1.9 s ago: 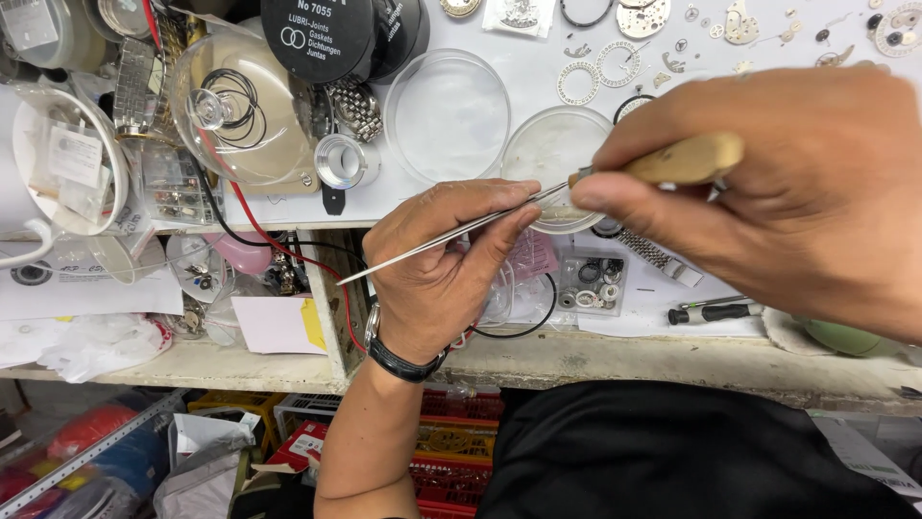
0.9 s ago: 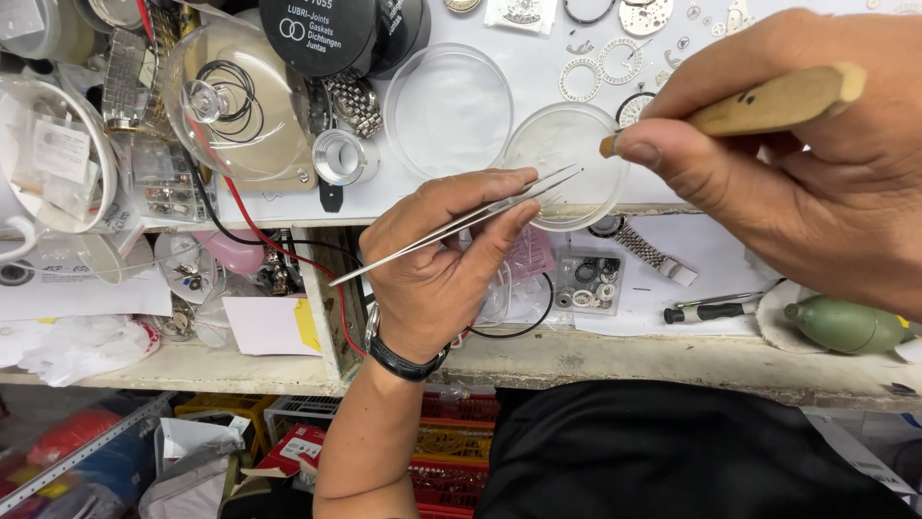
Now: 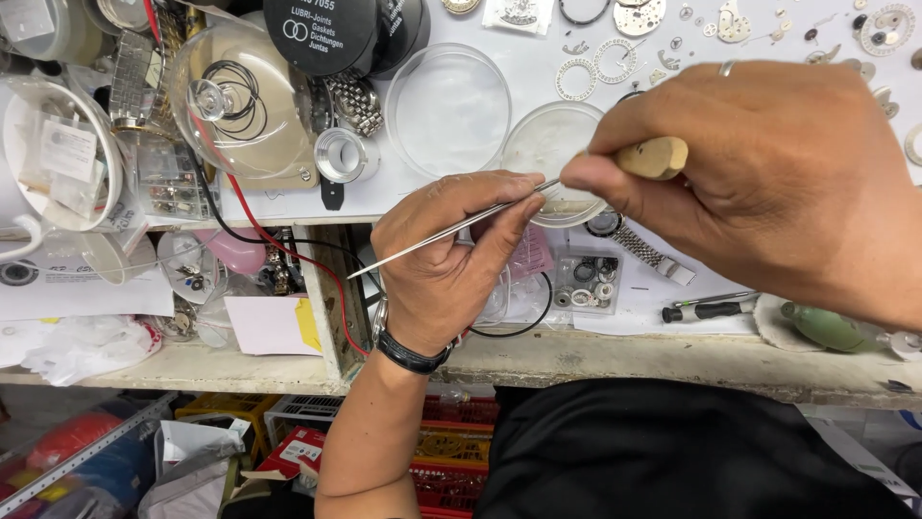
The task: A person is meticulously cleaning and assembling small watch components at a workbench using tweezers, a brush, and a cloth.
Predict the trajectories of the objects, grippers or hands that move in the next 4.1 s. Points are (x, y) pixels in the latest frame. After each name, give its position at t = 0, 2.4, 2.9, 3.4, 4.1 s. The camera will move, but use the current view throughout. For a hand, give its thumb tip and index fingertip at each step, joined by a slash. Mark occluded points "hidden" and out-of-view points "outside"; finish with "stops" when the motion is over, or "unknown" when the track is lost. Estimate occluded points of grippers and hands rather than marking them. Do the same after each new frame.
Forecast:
metal tweezers: (458, 226) (565, 159) (451, 251) (450, 251) (444, 254)
small wooden-handled brush: (641, 159) hidden (715, 149) (700, 159) (682, 161)
left hand: (540, 202)/(525, 186) (675, 141)/(663, 104) (535, 228)/(518, 205) (533, 231)/(518, 211) (527, 232)/(512, 213)

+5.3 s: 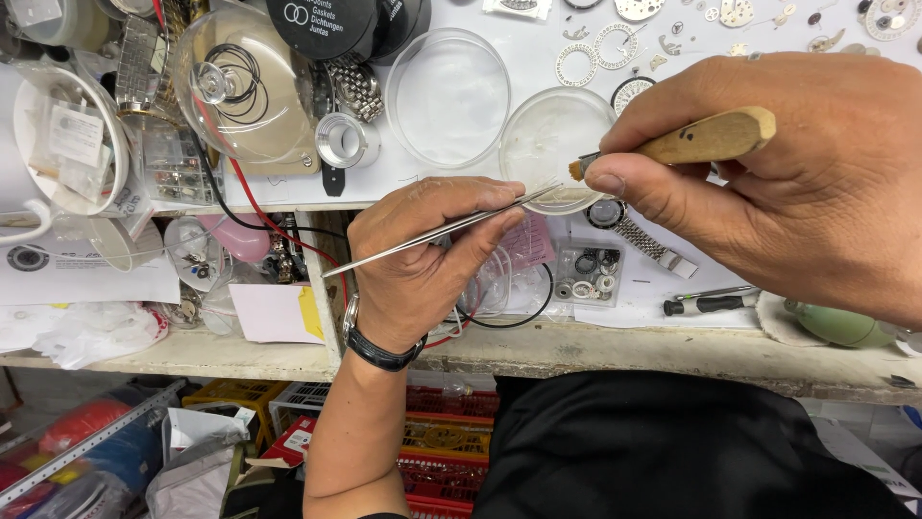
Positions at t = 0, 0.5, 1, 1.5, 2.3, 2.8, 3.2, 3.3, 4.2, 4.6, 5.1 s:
metal tweezers: (441, 231) (440, 231) (441, 230) (438, 226) (437, 226) (465, 205) (463, 201) stops
small wooden-handled brush: (677, 146) (676, 151) (675, 151) (674, 147) (672, 148) (681, 132) (647, 119) (646, 117) (638, 102) (639, 92) (635, 103)
left hand: (520, 213)/(505, 194) (520, 213)/(505, 193) (519, 211)/(508, 191) (517, 211)/(503, 187) (519, 210)/(504, 190) (549, 192)/(534, 168) (547, 176)/(540, 159) stops
right hand: (597, 166)/(611, 145) (592, 173)/(607, 151) (596, 169)/(609, 150) (594, 164)/(608, 147) (592, 166)/(608, 149) (587, 158)/(616, 146) (584, 130)/(622, 136) (580, 144)/(618, 146) (582, 133)/(617, 130) (583, 124)/(619, 114) (578, 141)/(608, 135)

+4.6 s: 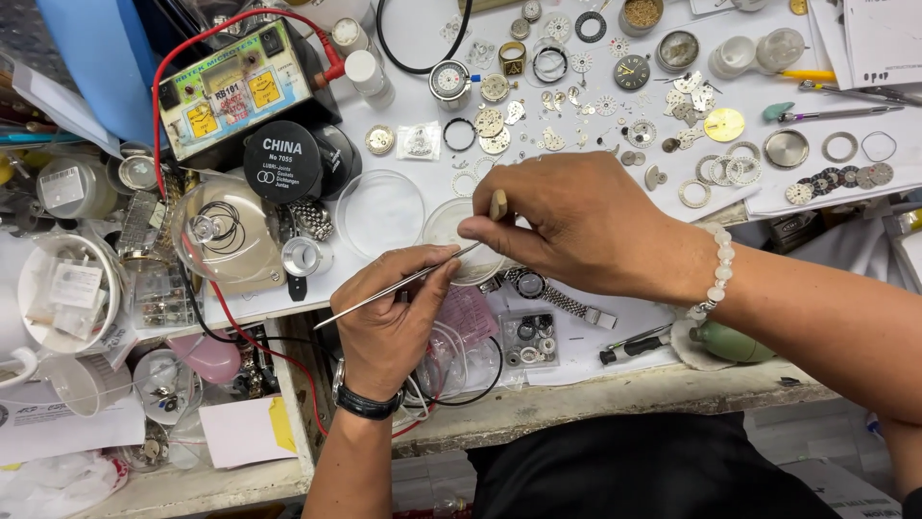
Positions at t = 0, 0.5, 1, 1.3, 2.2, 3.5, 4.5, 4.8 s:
metal tweezers: (396, 285) (394, 290) (397, 289) (413, 266) (337, 343) hidden (524, 437) (593, 376)
small wooden-handled brush: (498, 205) (500, 209) (600, 157) (684, 135) (586, 274) (656, 267) stops
small clear round dish: (460, 238) (460, 238) (460, 238) (460, 238) (460, 238) (460, 238) (499, 367) (492, 385)
left hand: (456, 263)/(445, 252) (457, 267)/(446, 253) (453, 266)/(445, 254) (477, 245)/(469, 231) (395, 307)/(379, 289) (509, 331)/(429, 256) (386, 405)/(416, 307) (433, 368)/(482, 322)
right hand: (468, 228)/(491, 219) (467, 239)/(488, 233) (515, 197)/(527, 181) (602, 153)/(608, 162) (547, 293)/(541, 268) (629, 329)/(605, 316) (544, 390)/(538, 395) (577, 401)/(565, 373)

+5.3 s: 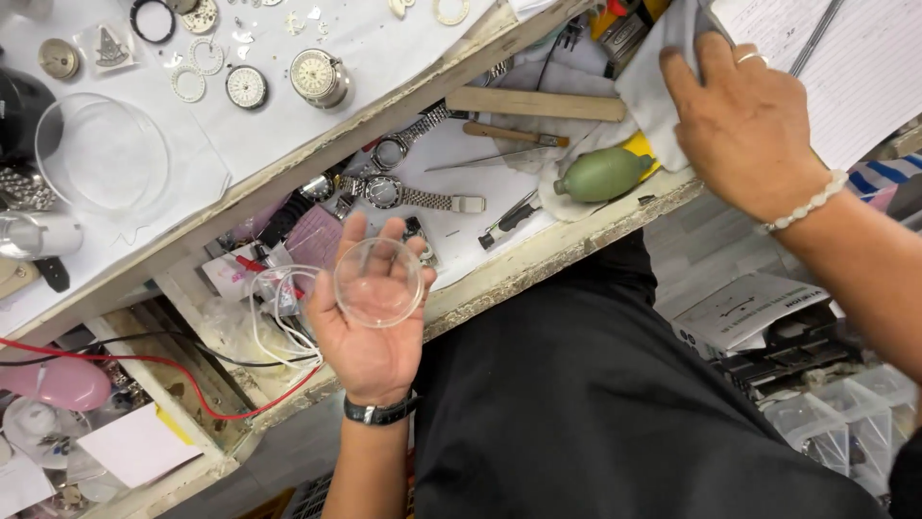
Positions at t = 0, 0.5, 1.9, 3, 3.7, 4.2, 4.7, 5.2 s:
metal tweezers: (487, 157) (487, 157) (487, 157) (487, 157) (487, 157) (487, 157) (521, 207) (463, 266)
small clear round dish: (379, 281) (465, 199) (468, 218) (432, 232) (430, 231) (388, 245) stops
white cloth: (660, 89) (569, 121) (556, 145) (459, 154) (524, 149) (473, 132) stops
left hand: (322, 274)/(362, 217) (409, 168)/(472, 140) (419, 184)/(507, 157) (371, 205)/(465, 167) (370, 205)/(465, 167) (338, 226)/(406, 183) (347, 223)/(418, 179) (344, 226)/(407, 186)
right hand: (689, 108)/(678, 64) (555, 228)/(544, 221) (585, 145)/(588, 117) (509, 192)/(510, 169) (569, 175)/(567, 173) (503, 154)/(489, 151) (510, 216)/(516, 199) (423, 268)/(418, 261)

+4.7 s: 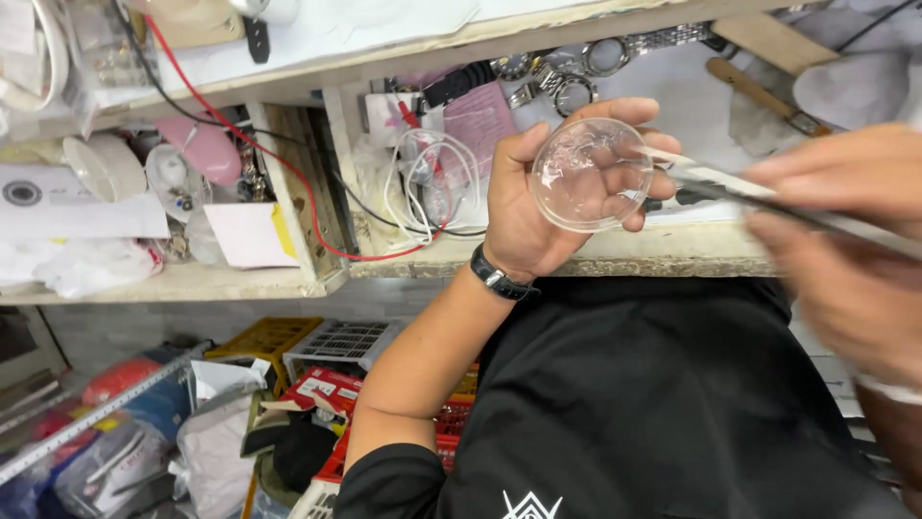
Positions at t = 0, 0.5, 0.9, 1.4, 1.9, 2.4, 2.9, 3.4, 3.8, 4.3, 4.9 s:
metal tweezers: (785, 206) (688, 244) (690, 237) (870, 209) outside outside outside (810, 61) stops
small clear round dish: (591, 174) (599, 178) (600, 176) (594, 164) (603, 175) (598, 164) (575, 159) (680, 134) (719, 134) hidden hidden
white cloth: (862, 89) (862, 89) (862, 89) (862, 89) (862, 89) (862, 89) (916, 90) (908, 146) (794, 132) (773, 164) (886, 134)
left hand: (551, 128)/(650, 111) (553, 131)/(654, 117) (555, 131)/(658, 114) (554, 121)/(649, 106) (564, 131)/(650, 119) (559, 123)/(644, 107) (534, 121)/(616, 97) (639, 78)/(735, 70) (701, 88)/(786, 81) (710, 107)/(781, 103) (706, 113)/(764, 94)
right hand: (749, 206)/(782, 193) (628, 222)/(635, 213) (636, 215)/(640, 211) (800, 179)/(833, 159) outside outside (911, 60)/outside outside/(893, 181) (725, 175)/(765, 105) (781, 131)/(756, 134) (757, 154)/(726, 146)

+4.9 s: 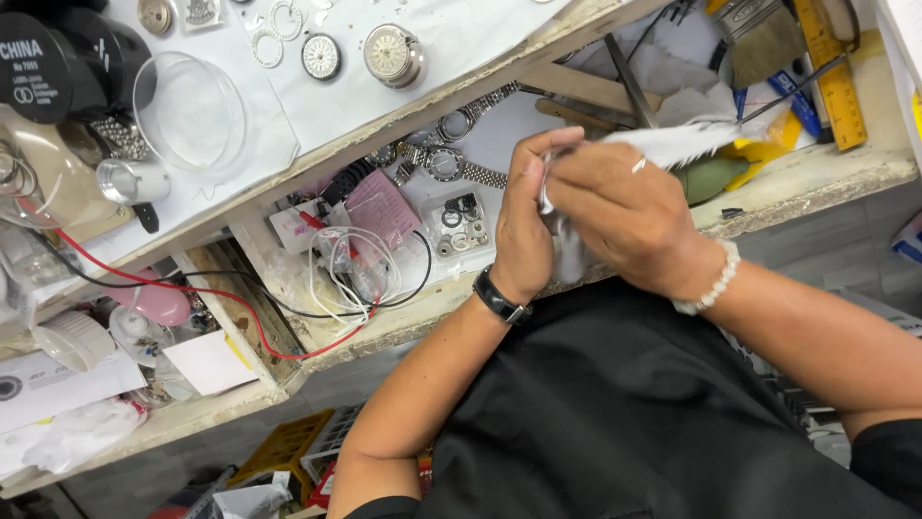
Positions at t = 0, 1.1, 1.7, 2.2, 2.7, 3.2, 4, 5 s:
small clear round dish: hidden (570, 168) (558, 144) (567, 171) (555, 197) (539, 176) (612, 236) (563, 196)
white cloth: (634, 151) (623, 180) (660, 164) (621, 168) (608, 157) (648, 170) (616, 164) (585, 165)
left hand: (523, 162)/(566, 132) (542, 160)/(580, 138) (508, 162)/(520, 152) (518, 141)/(603, 148) (527, 142)/(588, 109) (492, 134)/(556, 105) (594, 170)/(614, 214) (538, 154)/(560, 99)
right hand: (557, 188)/(537, 188) (561, 214)/(565, 217) (675, 136)/(690, 99) (592, 205)/(573, 206) (597, 172)/(574, 162) (697, 160)/(689, 157) (630, 127)/(600, 153) (565, 178)/(566, 168)

